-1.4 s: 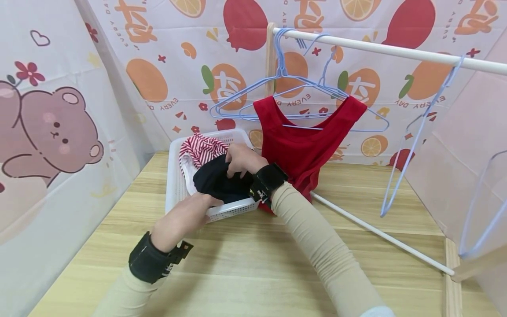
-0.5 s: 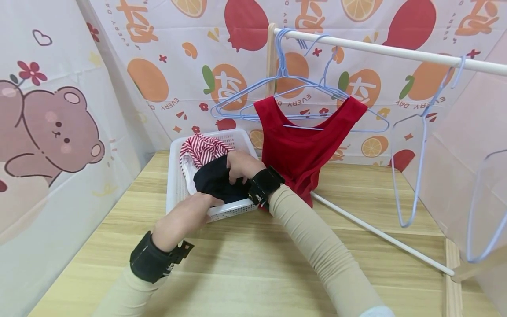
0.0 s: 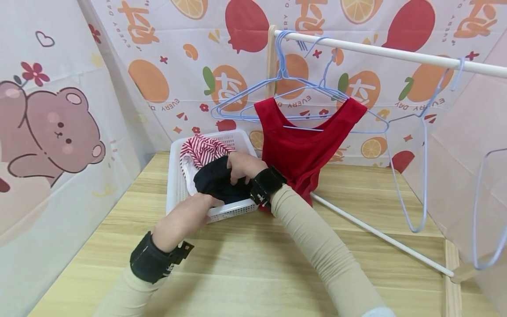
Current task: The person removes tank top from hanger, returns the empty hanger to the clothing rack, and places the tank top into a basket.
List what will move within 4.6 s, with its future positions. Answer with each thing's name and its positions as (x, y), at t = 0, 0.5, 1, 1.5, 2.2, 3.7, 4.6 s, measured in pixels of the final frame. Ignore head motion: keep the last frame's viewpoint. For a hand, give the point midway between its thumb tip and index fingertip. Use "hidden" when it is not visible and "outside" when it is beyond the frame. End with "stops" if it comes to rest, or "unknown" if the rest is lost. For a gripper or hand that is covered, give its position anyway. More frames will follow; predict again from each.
right hand: (216, 177) (217, 172) (220, 165) (230, 148) (261, 118) (305, 86) (310, 81)

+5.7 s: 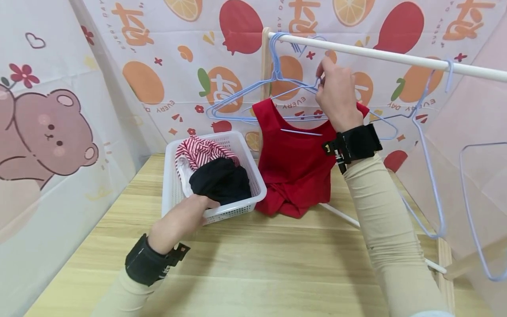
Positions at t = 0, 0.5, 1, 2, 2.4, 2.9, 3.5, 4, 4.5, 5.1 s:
red tank top: (295, 161) (297, 171) (299, 186) (301, 191) (305, 194) (306, 194) (304, 195) (305, 196) stops
light blue wire hanger: (317, 113) (316, 127) (316, 151) (323, 175) (330, 186) (329, 194) (327, 196) (329, 198) (328, 199) (327, 203)
left hand: (198, 217) (198, 217) (199, 217) (199, 216) (199, 217) (200, 216) (199, 217) (201, 218) (225, 205) (263, 206)
right hand: (306, 76) (299, 101) (294, 127) (303, 154) (316, 166) (318, 175) (316, 177) (317, 178) (315, 179) (311, 181)

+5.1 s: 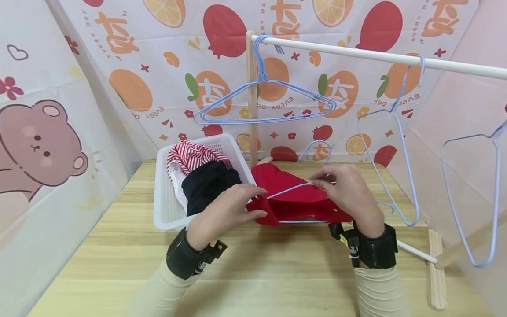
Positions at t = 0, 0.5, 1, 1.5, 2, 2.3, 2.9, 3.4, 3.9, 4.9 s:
light blue wire hanger: (315, 201) (314, 202) (318, 200) (323, 198) (326, 195) (328, 194) (330, 189) (326, 187) (323, 186) (306, 186)
left hand: (252, 207) (251, 207) (249, 206) (247, 205) (246, 205) (243, 205) (239, 205) (242, 205) (244, 206) (246, 211)
right hand: (299, 180) (298, 182) (306, 179) (311, 177) (319, 173) (321, 170) (326, 163) (323, 162) (319, 162) (305, 163)

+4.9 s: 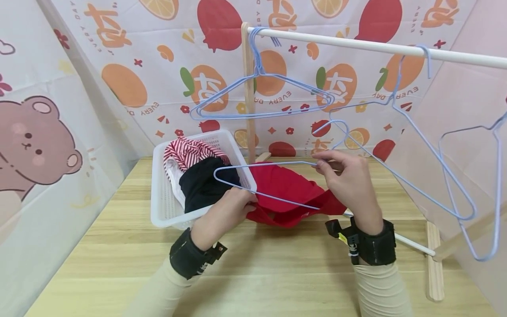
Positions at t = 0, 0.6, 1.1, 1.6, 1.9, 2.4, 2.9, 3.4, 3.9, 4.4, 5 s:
red tank top: (289, 194) (289, 195) (289, 195) (286, 206) stops
light blue wire hanger: (305, 182) (298, 182) (296, 180) (297, 179) (299, 179) (303, 177) (307, 175) (310, 174) (308, 175) (302, 175) (302, 150)
left hand: (244, 208) (248, 211) (249, 212) (250, 214) (248, 214) (236, 205) (211, 208) (194, 212) (186, 214) stops
right hand: (303, 159) (298, 158) (302, 156) (303, 157) (303, 157) (307, 154) (310, 152) (312, 150) (310, 152) (301, 151) (298, 122)

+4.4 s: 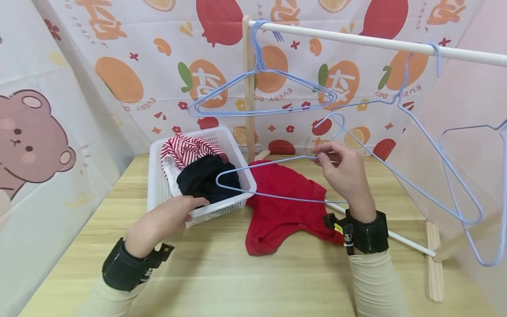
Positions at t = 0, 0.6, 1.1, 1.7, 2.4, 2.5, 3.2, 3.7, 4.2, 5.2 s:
light blue wire hanger: (303, 176) (304, 150) (307, 135) (300, 118) (311, 94) (311, 93) (312, 110) (322, 112) (312, 108) (312, 108)
right hand: (303, 151) (300, 121) (302, 103) (300, 86) (312, 65) (312, 62) (301, 77) (303, 82) (313, 100) (278, 165)

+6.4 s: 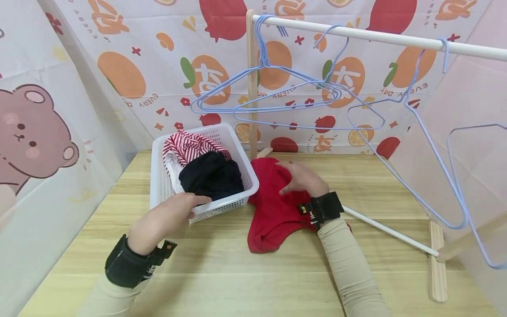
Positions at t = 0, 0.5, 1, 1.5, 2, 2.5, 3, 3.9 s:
red tank top: (285, 203) (285, 204) (285, 208) (284, 209) (284, 210) (283, 209) (285, 205) (289, 189)
right hand: (265, 178) (262, 185) (261, 191) (261, 194) (264, 196) (267, 194) (269, 187) (276, 171)

